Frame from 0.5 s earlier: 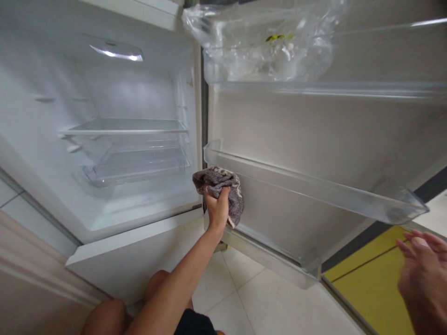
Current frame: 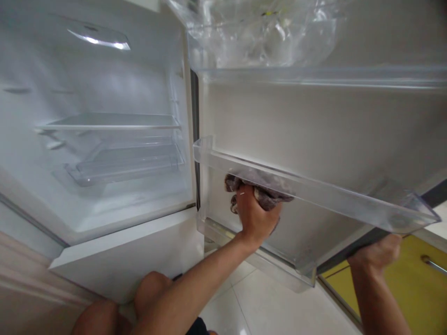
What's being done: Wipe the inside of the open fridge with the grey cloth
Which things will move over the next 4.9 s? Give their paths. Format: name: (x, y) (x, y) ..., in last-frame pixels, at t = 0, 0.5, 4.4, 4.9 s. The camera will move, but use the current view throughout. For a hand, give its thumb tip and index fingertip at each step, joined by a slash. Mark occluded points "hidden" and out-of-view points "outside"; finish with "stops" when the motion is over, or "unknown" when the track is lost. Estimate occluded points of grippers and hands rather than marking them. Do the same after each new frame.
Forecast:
grey patterned cloth: (258, 189) (330, 234) (286, 221) (236, 177)
left hand: (276, 200)/(258, 184) (347, 261)/(337, 232) (272, 199)/(275, 201) unknown

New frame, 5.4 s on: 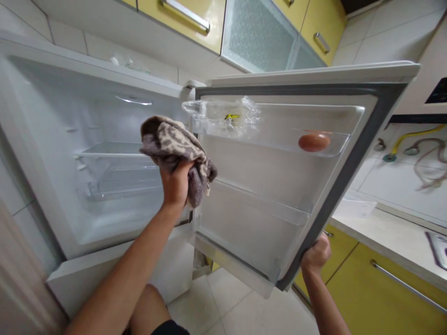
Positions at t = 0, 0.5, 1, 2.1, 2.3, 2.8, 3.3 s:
grey patterned cloth: (179, 154) (222, 164) (276, 188) (175, 136) (201, 125) (329, 156) hidden
left hand: (194, 157)/(183, 157) (234, 160)/(227, 156) (289, 192)/(279, 189) (175, 127)/(172, 124) (210, 118)/(203, 115) (347, 179)/(348, 168) unknown
right hand: (323, 235)/(313, 239) (323, 236)/(313, 237) (322, 237)/(311, 233) (322, 237)/(312, 236) (321, 238)/(311, 235) (321, 237)/(309, 233) (322, 237)/(309, 231)

